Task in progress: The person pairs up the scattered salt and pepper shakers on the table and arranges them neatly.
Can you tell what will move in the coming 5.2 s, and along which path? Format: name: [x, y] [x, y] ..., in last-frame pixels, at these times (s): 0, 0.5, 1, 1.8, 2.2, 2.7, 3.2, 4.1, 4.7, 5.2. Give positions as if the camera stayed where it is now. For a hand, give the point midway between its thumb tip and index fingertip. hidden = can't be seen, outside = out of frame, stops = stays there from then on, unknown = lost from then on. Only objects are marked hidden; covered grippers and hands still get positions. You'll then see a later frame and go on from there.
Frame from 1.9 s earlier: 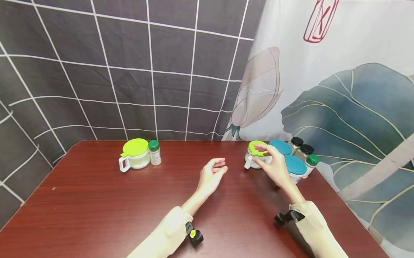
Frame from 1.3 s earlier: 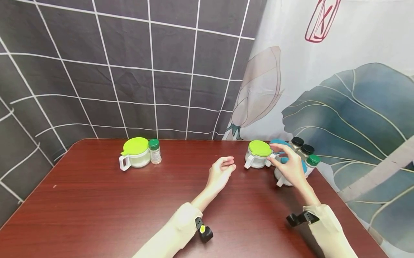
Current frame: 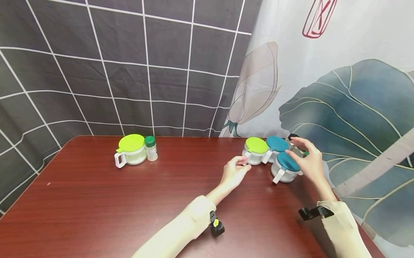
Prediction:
left hand: [252, 163] [258, 164] [262, 164] [271, 166] [274, 169] [279, 172] [281, 174] stops
right hand: [293, 145] [300, 143] [305, 142] [309, 142] [309, 142] [308, 145] [308, 146] [309, 146] [308, 143] [311, 143]

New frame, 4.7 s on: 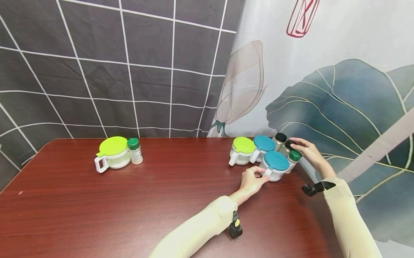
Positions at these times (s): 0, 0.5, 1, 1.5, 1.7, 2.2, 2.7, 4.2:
white seasoning pot with blue lid: [275, 166] [275, 166] [271, 167] [269, 168] [268, 169] [265, 171] [264, 171] [262, 173]
glass shaker with black cap: [287, 148] [288, 148] [291, 149] [292, 150] [293, 150] [295, 150] [295, 151] [301, 154]
left hand: [271, 176] [270, 175] [267, 174] [264, 174] [262, 174] [256, 173] [257, 169] [253, 173]
right hand: [295, 141] [297, 142] [301, 143] [303, 144] [303, 144] [305, 148] [305, 151] [309, 152]

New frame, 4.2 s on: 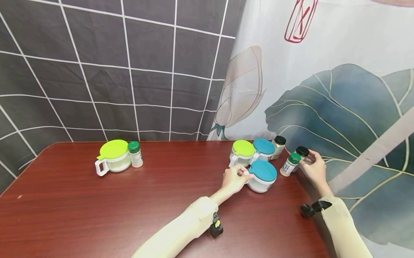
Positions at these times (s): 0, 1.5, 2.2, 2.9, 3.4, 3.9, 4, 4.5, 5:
white seasoning pot with blue lid: [262, 176] [251, 173] [243, 172] [240, 170] [238, 168] [229, 166] [227, 166] [218, 166] [213, 166]
glass shaker with black cap: [299, 156] [308, 150] [308, 148] [309, 146] [309, 144] [303, 143] [301, 142] [291, 142] [284, 146]
left hand: [253, 176] [242, 173] [233, 172] [230, 170] [227, 169] [219, 168] [217, 168] [208, 167] [202, 168]
right hand: [308, 155] [318, 147] [317, 143] [318, 140] [319, 139] [312, 137] [310, 137] [300, 138] [293, 142]

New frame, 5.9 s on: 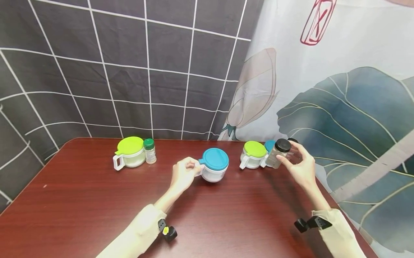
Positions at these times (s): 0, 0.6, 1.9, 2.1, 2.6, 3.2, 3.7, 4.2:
white seasoning pot with blue lid: [214, 164] [205, 164] [190, 163] [189, 162] [188, 159] [187, 157] stops
glass shaker with black cap: [279, 153] [261, 155] [222, 160] [218, 159] [212, 157] [208, 155] [207, 154] [204, 152]
left hand: [204, 167] [195, 166] [180, 166] [179, 165] [178, 163] [178, 161] [177, 158] [177, 156]
right hand: [287, 150] [269, 152] [228, 157] [224, 156] [217, 154] [213, 151] [213, 150] [210, 149]

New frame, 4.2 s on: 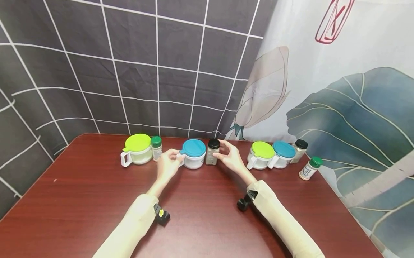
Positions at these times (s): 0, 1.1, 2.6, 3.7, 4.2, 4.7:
left hand: [184, 155] [184, 150] [193, 141] [229, 151] [241, 153] [247, 151]
right hand: [217, 149] [216, 145] [224, 141] [249, 143] [268, 142] [282, 143]

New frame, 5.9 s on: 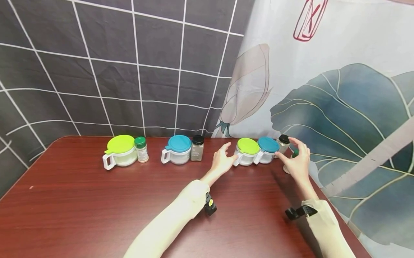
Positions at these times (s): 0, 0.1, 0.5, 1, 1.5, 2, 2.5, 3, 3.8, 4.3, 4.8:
white seasoning pot with lime green lid: [247, 151] [247, 151] [247, 151] [247, 151] [247, 151] [247, 151] [245, 152] [244, 151] [243, 153] [242, 154] [239, 154]
small labeled shaker with green cap: [292, 159] [292, 159] [292, 159] [292, 159] [293, 162] [293, 161] [292, 162] [291, 162] [288, 163] [286, 162] [282, 161]
left hand: [237, 149] [238, 149] [239, 151] [241, 153] [242, 155] [242, 157] [239, 156] [238, 152] [236, 153] [234, 154] [231, 154]
right hand: [287, 146] [288, 147] [293, 150] [297, 154] [301, 155] [300, 156] [301, 157] [298, 157] [295, 158] [292, 157] [288, 155]

